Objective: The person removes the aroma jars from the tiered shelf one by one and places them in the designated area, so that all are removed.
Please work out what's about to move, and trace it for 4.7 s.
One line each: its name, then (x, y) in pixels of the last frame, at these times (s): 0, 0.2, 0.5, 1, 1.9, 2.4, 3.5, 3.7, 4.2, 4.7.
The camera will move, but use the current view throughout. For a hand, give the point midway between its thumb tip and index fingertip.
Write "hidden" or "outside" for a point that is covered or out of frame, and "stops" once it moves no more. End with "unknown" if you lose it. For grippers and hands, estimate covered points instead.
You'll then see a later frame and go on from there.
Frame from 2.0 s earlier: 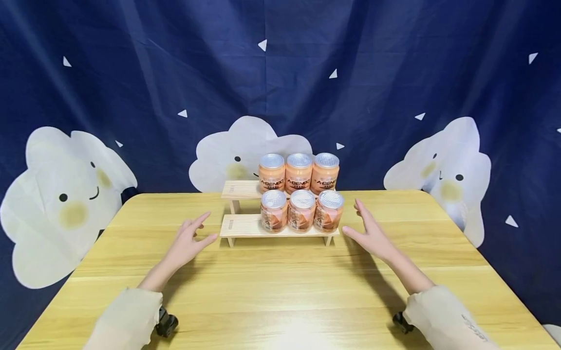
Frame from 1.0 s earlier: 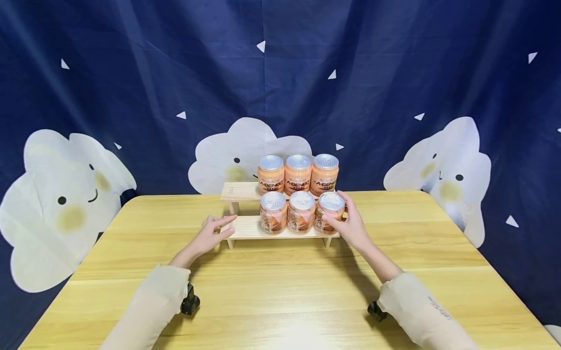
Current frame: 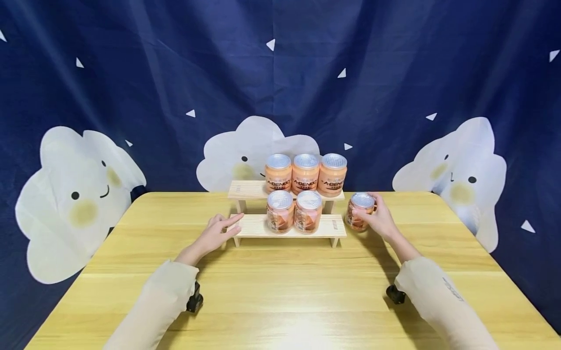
pink-orange aroma jar with silver lid: (308, 212) (308, 212) (308, 212) (308, 212) (308, 212) (309, 212) (374, 220) (383, 220) (388, 214) (386, 208)
right hand: (361, 203) (361, 201) (362, 197) (367, 194) (314, 206) (309, 205) (377, 213) (386, 212) (390, 207) (389, 201)

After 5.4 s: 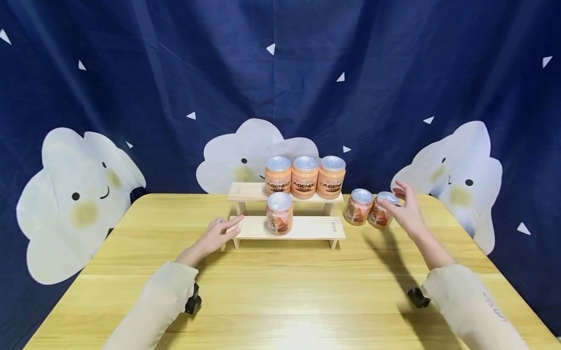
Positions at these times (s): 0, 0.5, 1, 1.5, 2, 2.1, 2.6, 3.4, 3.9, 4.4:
pink-orange aroma jar with silver lid: (280, 214) (280, 214) (280, 214) (279, 213) (290, 216) (294, 217) (320, 222) (382, 221) (405, 222) (410, 221)
right hand: (389, 190) (328, 201) (290, 209) (277, 206) (288, 210) (293, 211) (320, 216) (386, 214) (410, 215) (415, 213)

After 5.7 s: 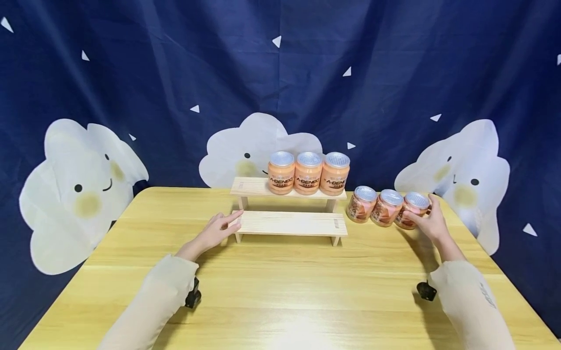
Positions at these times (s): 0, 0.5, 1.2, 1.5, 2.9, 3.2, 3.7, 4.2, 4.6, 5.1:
orange aroma jar with black lettering: (335, 174) (335, 174) (335, 174) (335, 174) (364, 197) (370, 211) (367, 226) stops
right hand: (419, 202) (419, 186) (355, 171) (342, 166) (367, 189) (372, 205) (369, 219) (371, 218) (370, 218) (377, 206)

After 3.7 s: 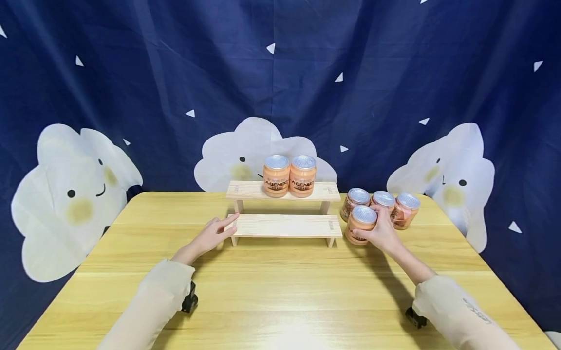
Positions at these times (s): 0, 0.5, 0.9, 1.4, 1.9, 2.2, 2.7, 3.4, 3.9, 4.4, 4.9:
orange aroma jar with black lettering: (302, 176) (302, 176) (302, 176) (302, 176) (302, 176) (302, 176) (303, 176) (318, 183) (352, 187) (390, 195) (405, 213)
right hand: (363, 220) (365, 219) (364, 218) (370, 207) (351, 190) (328, 180) (306, 166) (320, 175) (357, 181) (395, 188) (410, 205)

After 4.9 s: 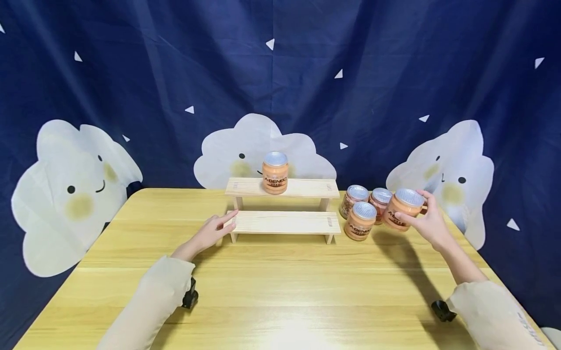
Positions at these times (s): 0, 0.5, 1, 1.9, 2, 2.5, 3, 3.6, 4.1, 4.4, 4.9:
orange aroma jar with black lettering: (403, 210) (390, 223) (387, 225) stops
orange aroma jar with black lettering: (275, 173) (275, 173) (275, 173) (275, 173) (275, 173) (275, 173) (275, 173) (276, 172) (280, 174) (301, 174) (340, 177)
right hand: (408, 203) (394, 217) (391, 220) (383, 202) (377, 200) (331, 190) (301, 180) (280, 164) (278, 165) (300, 165) (342, 169)

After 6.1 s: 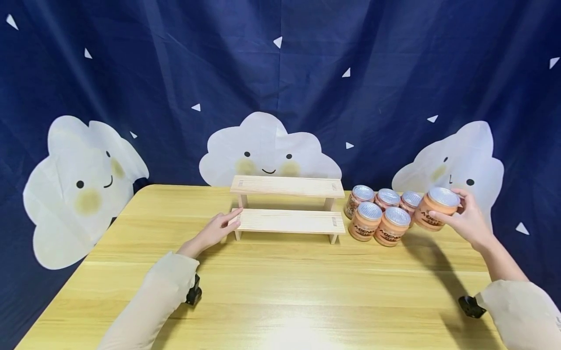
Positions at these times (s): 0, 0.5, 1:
orange aroma jar with black lettering: (436, 209) (425, 227) (420, 230)
right hand: (441, 201) (431, 220) (425, 224)

